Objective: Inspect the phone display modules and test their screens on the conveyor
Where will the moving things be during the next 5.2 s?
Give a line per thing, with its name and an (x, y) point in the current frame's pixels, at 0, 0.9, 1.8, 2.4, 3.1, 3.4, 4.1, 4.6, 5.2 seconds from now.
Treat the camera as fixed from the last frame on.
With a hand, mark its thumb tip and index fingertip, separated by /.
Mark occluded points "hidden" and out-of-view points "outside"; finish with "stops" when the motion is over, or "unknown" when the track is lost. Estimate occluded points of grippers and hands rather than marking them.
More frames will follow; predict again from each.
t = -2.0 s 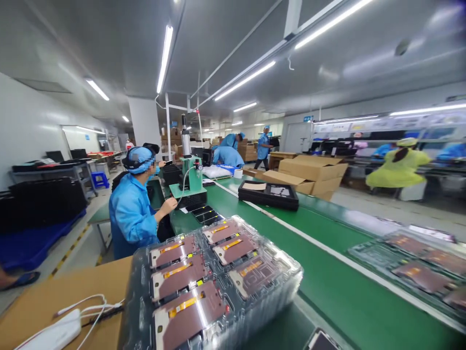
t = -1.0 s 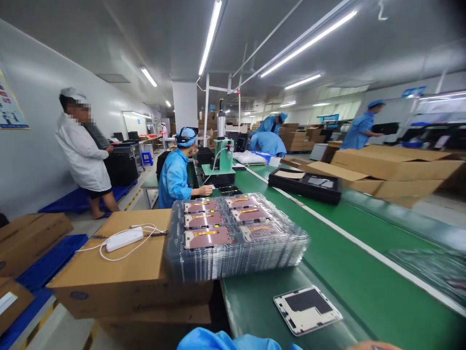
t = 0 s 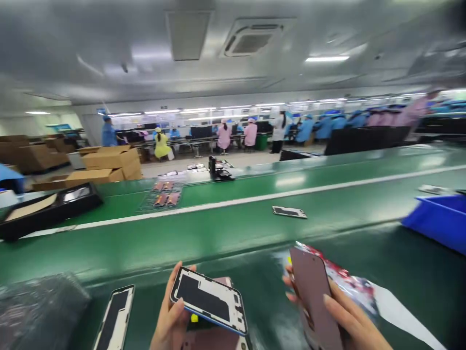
phone mid-frame with black pad: (209, 299) (229, 300) (222, 297) (220, 297) (220, 297) (222, 302) (216, 289) (215, 273) (221, 267)
phone display module with yellow tab: hidden (241, 294) (235, 309) (235, 309) (232, 308) (232, 304) (216, 289) (215, 273) (221, 267)
left hand: (178, 293)/(179, 263) (215, 322)/(214, 271) (231, 334)/(223, 275) (231, 334)/(222, 276) (230, 342)/(220, 277) (229, 349)/(219, 279) (195, 270)/(206, 269) (200, 281)/(217, 285) (221, 307)/(219, 338)

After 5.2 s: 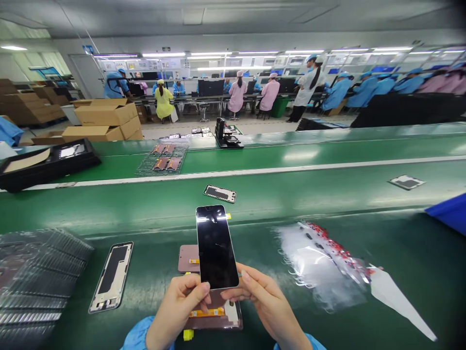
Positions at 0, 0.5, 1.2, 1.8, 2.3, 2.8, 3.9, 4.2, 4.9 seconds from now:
phone mid-frame with black pad: (216, 247) (212, 253) (136, 214) (29, 226) stops
phone display module with yellow tab: (216, 247) (212, 253) (136, 214) (29, 226) stops
phone mid-frame with black pad: (220, 193) (220, 193) (220, 193) (185, 193) (163, 193) (201, 312) (186, 305) (182, 304) (179, 308)
phone display module with yellow tab: (190, 258) (190, 258) (199, 260) (227, 258) (262, 256) (246, 275) (213, 302) (211, 302) (208, 304)
left hand: (212, 283)/(207, 305) (205, 284)/(213, 282) (143, 196)/(137, 191) (194, 189)/(192, 181) (171, 191)/(161, 181) (169, 306)/(185, 252) (196, 327)/(201, 259) (193, 331)/(199, 261) (194, 333)/(201, 260)
right hand: (243, 271)/(223, 265) (232, 277)/(219, 267) (205, 271)/(198, 260) unknown

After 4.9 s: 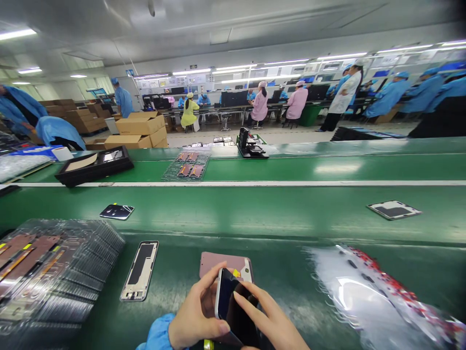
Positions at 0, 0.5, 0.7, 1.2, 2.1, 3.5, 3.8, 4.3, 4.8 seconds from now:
phone mid-frame with black pad: (221, 299) (222, 300) (226, 303) (233, 304) (242, 259) (196, 214) (185, 206) stops
phone display module with yellow tab: (237, 310) (239, 308) (241, 309) (260, 305) (245, 260) (196, 214) (185, 206) stops
phone display module with yellow tab: (230, 325) (230, 325) (230, 325) (230, 325) (230, 325) (224, 322) (246, 286) (252, 306) (256, 307)
left hand: (225, 335)/(229, 265) (226, 342)/(228, 269) (226, 349)/(230, 271) (219, 340)/(227, 269) (229, 286)/(238, 288) (184, 202)/(181, 200) (206, 243)/(202, 238) (239, 285)/(245, 283) (246, 286)/(251, 283)
right hand: outside/(236, 296) outside/(235, 298) (241, 349)/(233, 300) outside/(233, 295) (259, 291)/(245, 286) (232, 348)/(227, 318) (261, 316)/(247, 291) (267, 274)/(258, 260) (259, 290)/(252, 291)

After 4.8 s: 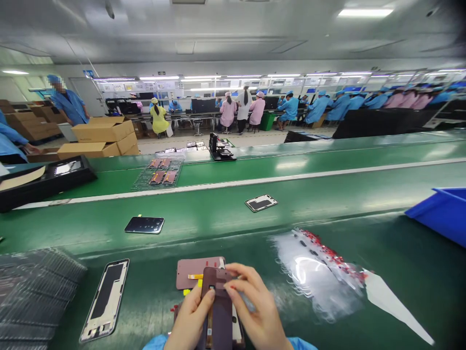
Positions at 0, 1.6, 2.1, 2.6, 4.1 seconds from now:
phone mid-frame with black pad: (261, 203) (261, 203) (261, 203) (261, 203) (211, 315)
phone display module with yellow tab: (218, 309) (202, 268) (234, 263) (272, 259) (229, 293)
left hand: (218, 290)/(224, 284) (196, 247)/(198, 249) unknown
right hand: (229, 290)/(223, 293) (314, 222)/(309, 229) (298, 215)/(299, 216) (277, 237)/(246, 247) (237, 340)/(227, 284)

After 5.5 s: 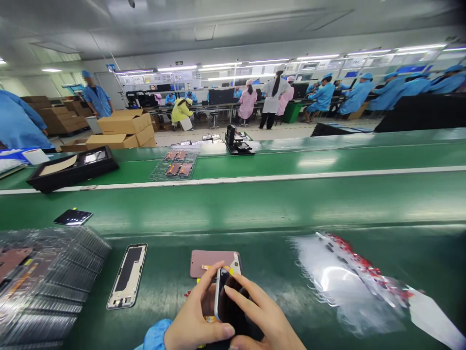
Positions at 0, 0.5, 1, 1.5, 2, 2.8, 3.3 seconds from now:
phone mid-frame with black pad: (221, 297) (225, 297) (234, 296) (236, 295) (223, 281) (240, 254) (244, 253)
phone display module with yellow tab: (234, 305) (236, 307) (234, 306) (235, 301) (219, 280) (234, 254) (234, 255)
left hand: (232, 338)/(227, 264) (233, 341)/(228, 264) (229, 343)/(225, 266) (222, 321)/(221, 261) (197, 239)/(213, 241) (227, 289)/(217, 307) (225, 290)/(217, 310)
right hand: (233, 349)/(228, 290) outside/(226, 292) outside/(226, 293) (228, 329)/(228, 283) (239, 296)/(225, 301) (254, 281)/(237, 275) (257, 287)/(237, 272)

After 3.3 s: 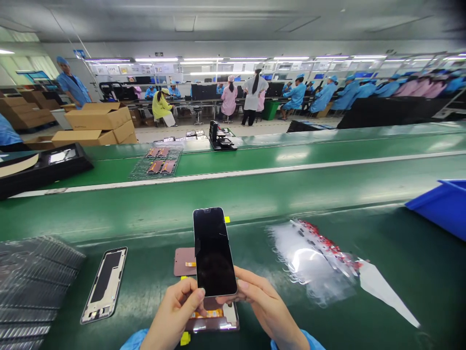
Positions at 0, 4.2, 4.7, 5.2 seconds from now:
phone mid-frame with black pad: (214, 252) (124, 227) stops
phone display module with yellow tab: (214, 252) (124, 227) stops
clear protective film: hidden hidden (312, 281) (298, 241)

